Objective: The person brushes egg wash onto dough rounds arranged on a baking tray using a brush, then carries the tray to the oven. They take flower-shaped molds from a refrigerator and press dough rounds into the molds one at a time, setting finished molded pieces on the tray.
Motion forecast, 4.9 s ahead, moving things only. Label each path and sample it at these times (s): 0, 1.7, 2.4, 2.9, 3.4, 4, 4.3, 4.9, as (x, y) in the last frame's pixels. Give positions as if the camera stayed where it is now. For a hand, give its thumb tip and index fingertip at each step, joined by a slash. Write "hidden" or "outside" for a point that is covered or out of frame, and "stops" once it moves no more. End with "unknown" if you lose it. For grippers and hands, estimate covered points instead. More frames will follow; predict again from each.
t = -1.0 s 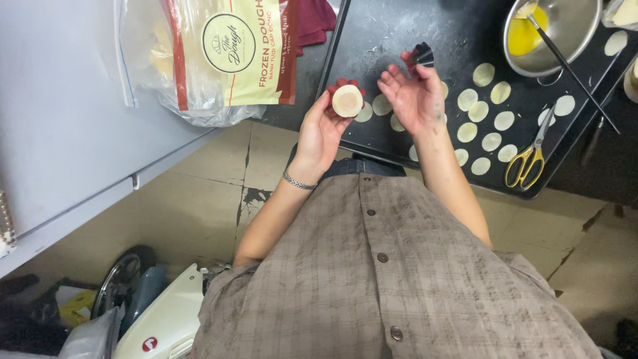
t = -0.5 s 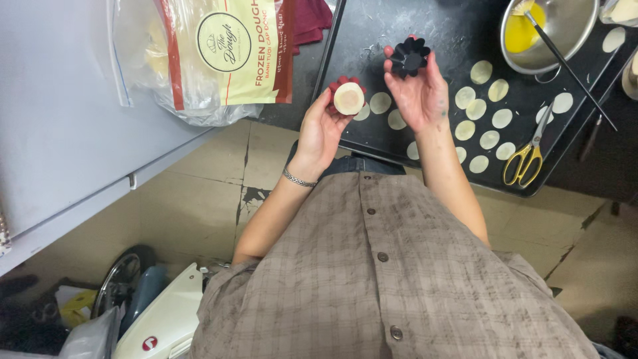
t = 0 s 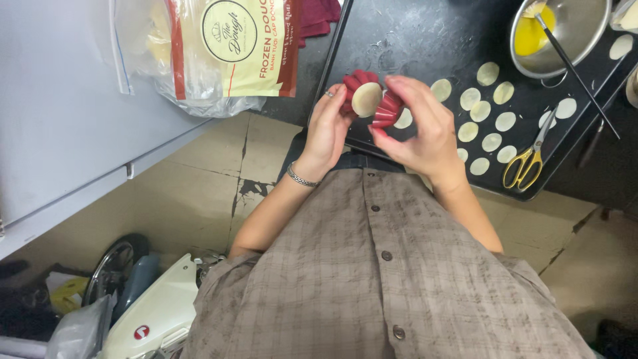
red flower-shaped mold with black interior: (388, 109) (376, 50) (381, 41) stops
red flower-shaped mold: hidden hidden hidden (389, 57) (334, 108) (361, 99) (366, 97) (373, 106)
pale dough round: (383, 105) (383, 105) (383, 105) (383, 105) (379, 112) (361, 113) (367, 113) (375, 123)
left hand: (338, 89)/(354, 86) (390, 53)/(377, 26) (376, 22)/(361, 5) (388, 78)/(383, 40) (340, 119)/(334, 104) (342, 97)/(354, 96) (344, 98)/(359, 97) (354, 107)/(370, 108)

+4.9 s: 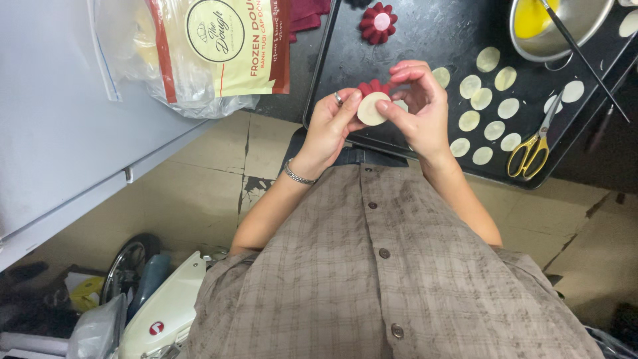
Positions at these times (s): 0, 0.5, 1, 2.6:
red flower-shaped mold: (373, 93) (373, 95) (377, 97) (337, 85)
pale dough round: (374, 109) (373, 113) (378, 115) (340, 96)
left hand: (354, 94)/(370, 95) (353, 97)/(368, 97) (357, 99)/(373, 97) (314, 90)/(330, 82)
right hand: (376, 106)/(391, 80) (386, 105)/(393, 101) (388, 106)/(396, 92) outside

